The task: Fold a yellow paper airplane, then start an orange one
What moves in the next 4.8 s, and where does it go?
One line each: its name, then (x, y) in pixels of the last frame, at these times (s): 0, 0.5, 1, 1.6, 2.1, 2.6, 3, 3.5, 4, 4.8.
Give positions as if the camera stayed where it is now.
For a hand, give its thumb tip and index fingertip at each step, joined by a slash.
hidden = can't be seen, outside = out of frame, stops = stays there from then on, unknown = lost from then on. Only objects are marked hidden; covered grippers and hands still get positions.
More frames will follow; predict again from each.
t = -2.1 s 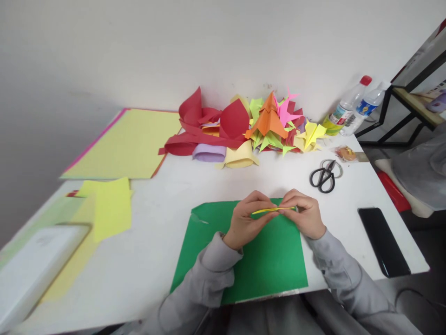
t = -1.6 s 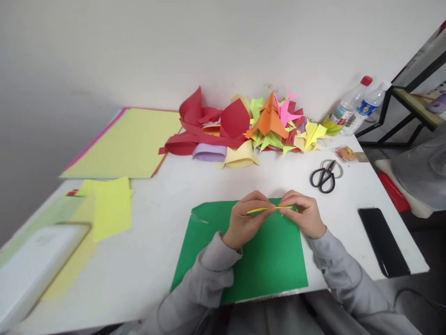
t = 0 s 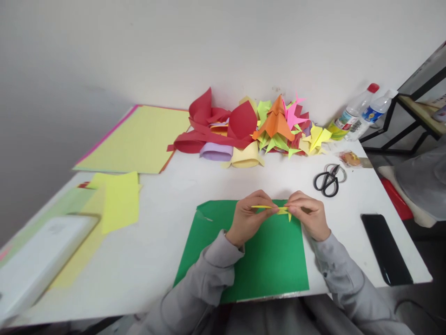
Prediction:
yellow paper airplane: (280, 210) (283, 214) (284, 217) (283, 218) (281, 218) (284, 217) (283, 211) (282, 207) (284, 215) (289, 208)
left hand: (280, 209)/(277, 210) (278, 206)/(275, 210) (275, 202)/(271, 213) (271, 196)/(273, 205) (266, 196)/(264, 207) (268, 194)/(267, 201) (273, 197)/(271, 205) (285, 208)/(282, 218) (286, 215)/(275, 230) (287, 213)/(280, 225)
right hand: (288, 210)/(284, 208) (282, 214)/(283, 216) (280, 215)/(282, 217) (280, 214)/(284, 218) (278, 216)/(282, 219) (279, 212)/(283, 216) (281, 208)/(282, 209) (282, 205)/(283, 206) (279, 214)/(283, 215) (285, 204)/(292, 212)

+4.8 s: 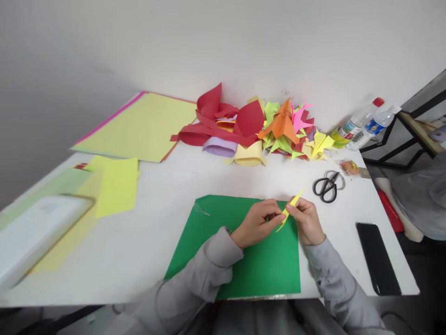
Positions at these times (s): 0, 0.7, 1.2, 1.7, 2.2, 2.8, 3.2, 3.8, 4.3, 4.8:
yellow paper airplane: (289, 209) (294, 205) (294, 204) (297, 205) (297, 205) (297, 205) (297, 205) (298, 207) (297, 202) (285, 203)
left hand: (287, 214)/(278, 226) (284, 216)/(280, 223) (284, 216)/(282, 219) (280, 211)/(281, 211) (283, 216)/(282, 220) (279, 215)/(281, 220) (276, 212)/(280, 217) (280, 213)/(280, 212) (282, 213)/(284, 212) (286, 212)/(283, 212)
right hand: (286, 206)/(291, 214) (287, 205)/(288, 210) (288, 205)/(288, 209) (296, 206)/(292, 209) (291, 208)/(290, 209) (286, 209)/(288, 208) (289, 208)/(290, 208) (303, 204)/(298, 207) (294, 202)/(292, 207) (301, 200)/(285, 202)

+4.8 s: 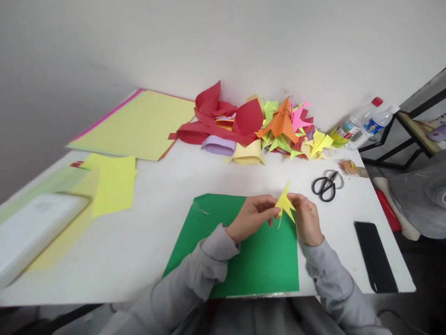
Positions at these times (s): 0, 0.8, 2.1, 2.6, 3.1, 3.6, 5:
yellow paper airplane: (284, 202) (265, 206) (266, 206) (268, 208) (271, 208) (274, 210) (278, 209)
left hand: (284, 211)/(282, 211) (279, 212)/(274, 208) (279, 213)/(274, 212) (282, 215)/(275, 214) (280, 212)/(278, 210) (279, 212)/(280, 210) (276, 206)/(277, 201)
right hand: (300, 198)/(284, 201) (281, 210)/(280, 208) (280, 212)/(280, 208) (281, 212)/(279, 209) (287, 212)/(279, 210) (285, 215)/(278, 210) (289, 210)/(283, 210)

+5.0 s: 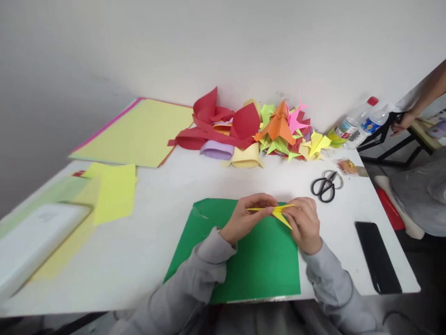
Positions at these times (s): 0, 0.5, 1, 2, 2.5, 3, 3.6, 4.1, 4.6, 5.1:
left hand: (274, 209)/(275, 203) (273, 209)/(274, 210) (271, 208)/(276, 213) (270, 208)/(273, 213) (272, 207)/(272, 214) (269, 206)/(272, 212) (268, 202)/(271, 206) (269, 205)/(271, 211) (266, 205)/(271, 212) (265, 206)/(271, 213)
right hand: (287, 212)/(281, 213) (288, 207)/(283, 207) (282, 209)/(277, 211) (284, 210)/(278, 215) (284, 211)/(278, 214) (281, 211)/(281, 208) (298, 201)/(294, 199) (284, 210)/(283, 209) (281, 212)/(283, 211) (286, 205)/(284, 207)

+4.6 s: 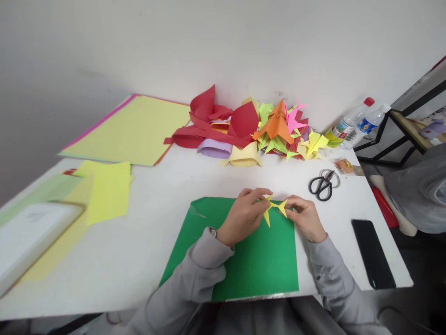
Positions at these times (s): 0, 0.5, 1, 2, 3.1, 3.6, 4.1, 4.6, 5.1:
left hand: (265, 203)/(269, 211) (264, 204)/(269, 211) (259, 201)/(266, 207) (269, 205)/(272, 211) (274, 208)/(276, 204) (275, 213)/(278, 205) (274, 210)/(274, 202) (276, 211)/(279, 208) (277, 216)/(277, 197)
right hand: (279, 211)/(281, 209) (284, 204)/(282, 205) (293, 195)/(287, 201) (275, 210)/(275, 206) (282, 206)/(283, 204) (279, 210)/(281, 209) (279, 209)/(281, 207) (277, 212)/(280, 210) (279, 209)/(281, 206)

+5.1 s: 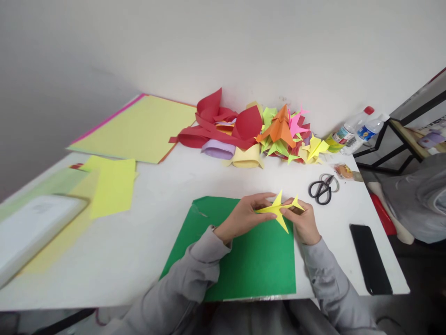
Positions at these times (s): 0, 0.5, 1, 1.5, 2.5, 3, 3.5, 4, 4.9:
yellow paper airplane: (277, 208) (274, 220) (269, 201) (270, 202) (269, 203) (262, 205) (255, 201) (252, 199) (244, 185)
black scissors: (323, 187) (323, 187) (323, 187) (323, 187) (323, 187) (323, 187) (323, 186) (323, 186) (278, 239)
left hand: (277, 217)/(278, 199) (286, 236)/(267, 241) (282, 210)/(271, 214) (282, 209)/(269, 216) (282, 210)/(278, 209) (278, 206)/(271, 212) (271, 203)/(265, 207) (267, 205)/(264, 211) (253, 191)/(255, 196)
right hand: (280, 210)/(281, 208) (275, 220)/(275, 214) (287, 209)/(284, 201) (281, 210)/(282, 205) (288, 210)/(280, 210) (280, 218)/(273, 216) (321, 191)/(323, 186) (321, 193)/(328, 186) (283, 233)/(262, 233)

